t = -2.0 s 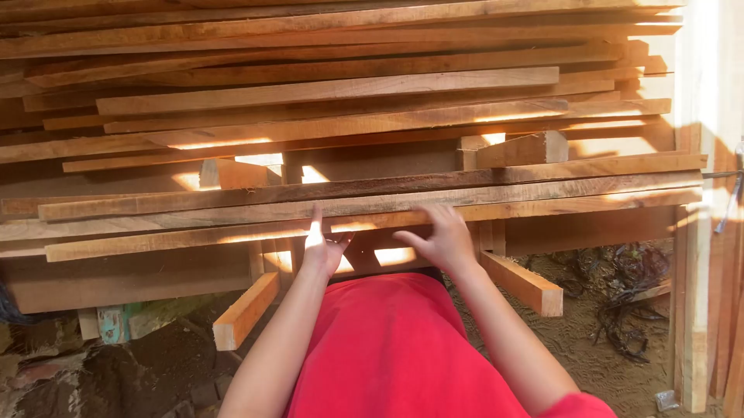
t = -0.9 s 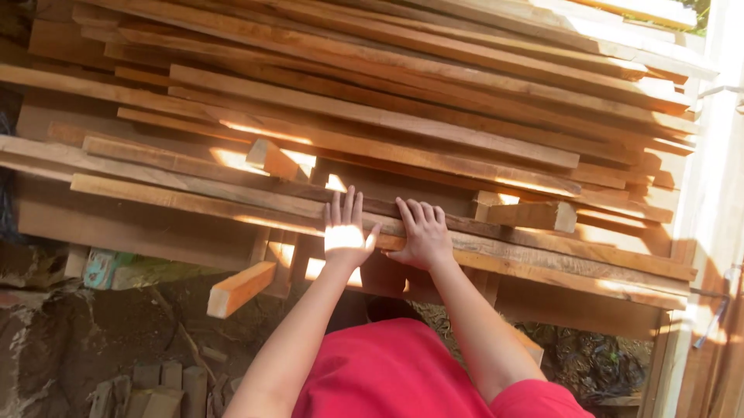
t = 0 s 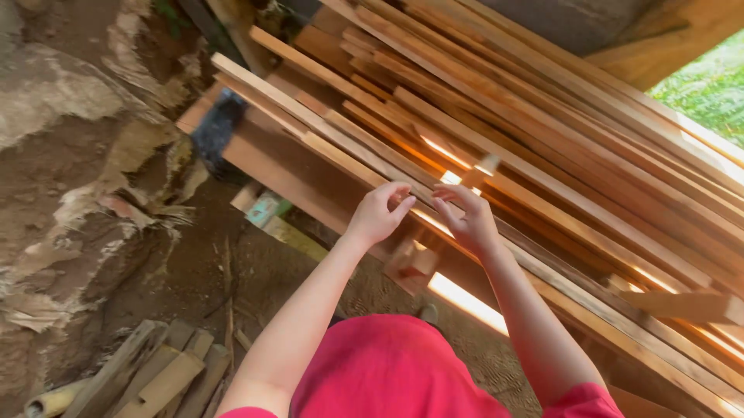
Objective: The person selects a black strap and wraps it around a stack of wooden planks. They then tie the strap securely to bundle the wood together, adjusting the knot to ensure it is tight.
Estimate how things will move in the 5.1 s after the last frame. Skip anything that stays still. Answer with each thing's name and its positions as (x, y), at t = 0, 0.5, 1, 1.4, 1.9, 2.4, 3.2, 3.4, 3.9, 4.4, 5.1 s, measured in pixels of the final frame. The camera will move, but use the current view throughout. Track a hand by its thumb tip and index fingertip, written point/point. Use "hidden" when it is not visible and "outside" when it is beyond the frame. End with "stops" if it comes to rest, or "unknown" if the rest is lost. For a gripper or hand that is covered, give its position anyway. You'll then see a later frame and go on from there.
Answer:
black strap: hidden hidden hidden hidden (220, 119) (192, 105) (212, 128) (213, 126) (225, 115) (307, 123) (417, 165)
left hand: (414, 203)/(410, 190) (276, 200)/(278, 194) (240, 173)/(243, 173) (206, 133)/(205, 131) (214, 130)/(214, 135) (181, 120)/(185, 116) (211, 133)/(213, 135) (210, 128)/(213, 131) (232, 143)/(235, 142) (264, 151)/(272, 157) (360, 200)/(364, 207)
right hand: (433, 202)/(432, 188) (280, 191)/(282, 177) (250, 153)/(250, 150) (218, 137)/(221, 138) (210, 133)/(219, 130) (211, 134)/(218, 133) (218, 131)/(222, 132) (233, 132)/(237, 135) (216, 104)/(219, 109) (292, 101)/(289, 98) (410, 158)/(411, 159)

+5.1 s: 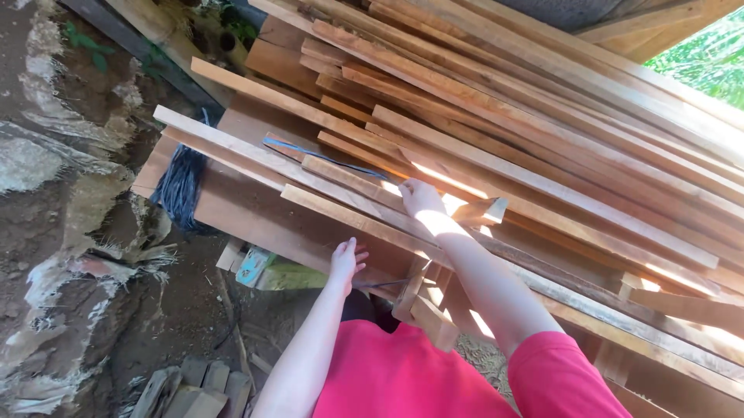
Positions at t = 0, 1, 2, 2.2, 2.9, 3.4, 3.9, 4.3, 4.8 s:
black strap: (409, 195) (429, 243) (441, 264) (440, 278) (368, 241) (404, 179) (386, 184) stops
left hand: (351, 237)/(356, 241) (351, 228)/(358, 226) (350, 229)/(354, 229) (351, 231)/(354, 230) (359, 250)/(360, 247) (401, 194)/(397, 207) (389, 183)/(393, 199) stops
right hand: (400, 189)/(401, 187) (382, 196)/(399, 205) (383, 200)/(393, 209) (393, 215)/(405, 219) (408, 181)/(399, 183) (418, 188)/(411, 198) (412, 190)/(408, 199) (410, 188)/(408, 195) (408, 190)/(406, 193)

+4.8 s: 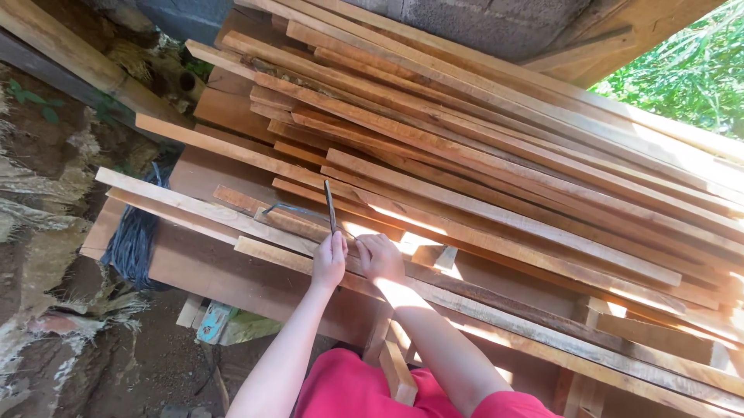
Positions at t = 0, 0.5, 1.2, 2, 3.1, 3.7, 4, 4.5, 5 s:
black strap: (338, 235) (359, 220) (330, 216) (351, 227) (351, 250) stops
left hand: (337, 234)/(344, 253) (366, 223)/(367, 227) (352, 246)/(359, 251) (359, 238)/(361, 230) (357, 252)/(357, 246) (352, 248)/(352, 249) (349, 248)/(348, 246) (342, 241)/(345, 259) (348, 250)/(354, 269)
right hand: (356, 242)/(355, 245) (359, 253)/(359, 256) (334, 218)/(330, 212) (355, 251)/(350, 253) (358, 237)/(354, 246) (362, 255)/(353, 247) (357, 258)/(352, 248) (354, 241)/(353, 249) (362, 225)/(363, 237)

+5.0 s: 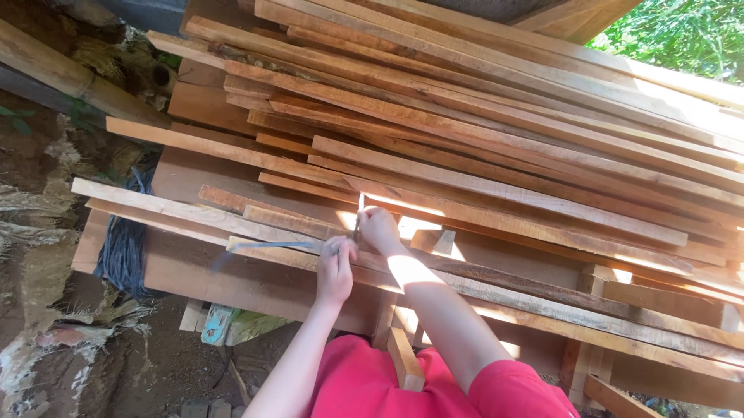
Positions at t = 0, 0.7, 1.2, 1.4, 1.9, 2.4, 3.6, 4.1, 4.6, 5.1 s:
black strap: (346, 240) (353, 231) (347, 248) (346, 237) (360, 220) (356, 227) (352, 230) (360, 227) (349, 221) (357, 225)
left hand: (347, 243)/(355, 261) (366, 242)/(361, 273) (356, 253)/(344, 229) (359, 238)/(358, 237) (365, 240)/(359, 254) (369, 244)/(363, 249) (353, 237)/(357, 252) (368, 251)/(364, 264) (351, 206)/(352, 230) (358, 244)/(354, 263)
right hand: (360, 213)/(361, 225) (363, 219)/(362, 224) (365, 213)/(366, 219) (366, 218)/(367, 223) (353, 219)/(354, 221) (355, 224)/(357, 237) (366, 222)/(371, 238) (360, 220)/(362, 232) stops

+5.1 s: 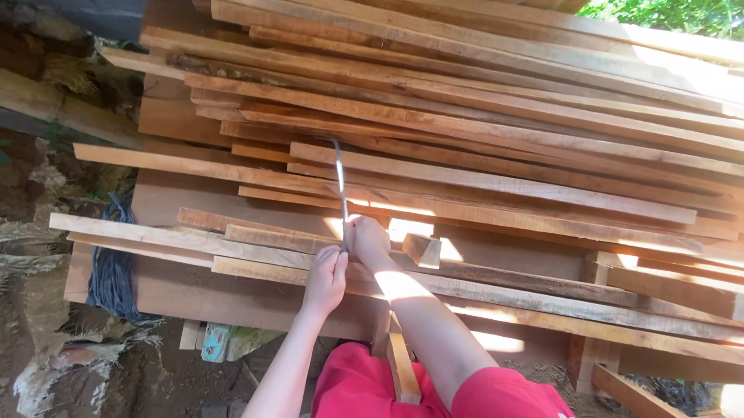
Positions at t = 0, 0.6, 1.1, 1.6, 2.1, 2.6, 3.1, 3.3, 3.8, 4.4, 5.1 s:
left hand: (345, 254)/(343, 274) (342, 250)/(345, 269) (345, 252)/(350, 267) (344, 242)/(345, 262) (341, 240)/(343, 260) (343, 254)/(346, 273) (343, 249)/(344, 267) (343, 249)/(343, 266) (328, 240)/(341, 258) (332, 207)/(341, 210) (339, 239)/(335, 236)

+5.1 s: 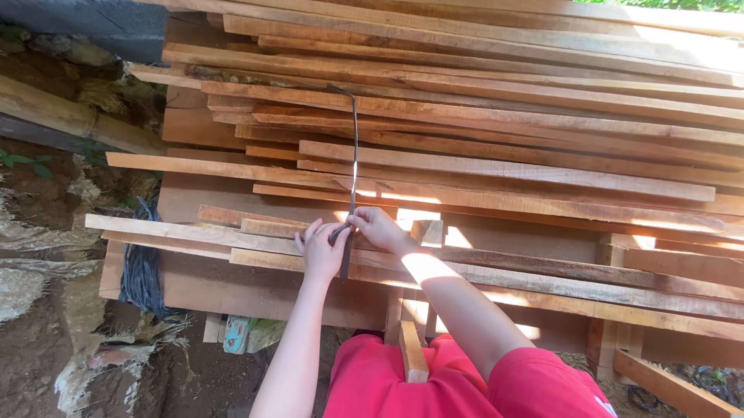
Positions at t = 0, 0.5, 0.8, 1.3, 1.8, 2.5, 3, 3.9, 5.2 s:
left hand: (350, 230)/(345, 227) (349, 225)/(344, 226) (347, 224)/(343, 226) (348, 222)/(339, 223) (345, 210)/(341, 217) (342, 204)/(340, 210) (341, 202)/(339, 208) (336, 203)/(337, 208) (382, 286)/(357, 244)
right hand: (351, 220)/(348, 229) (350, 227)/(342, 214) (352, 226)/(349, 223) (351, 233)/(354, 227) (355, 236)/(361, 234) (354, 241)/(364, 246) (361, 226)/(359, 229) (359, 246)/(361, 251) (532, 294)/(530, 261)

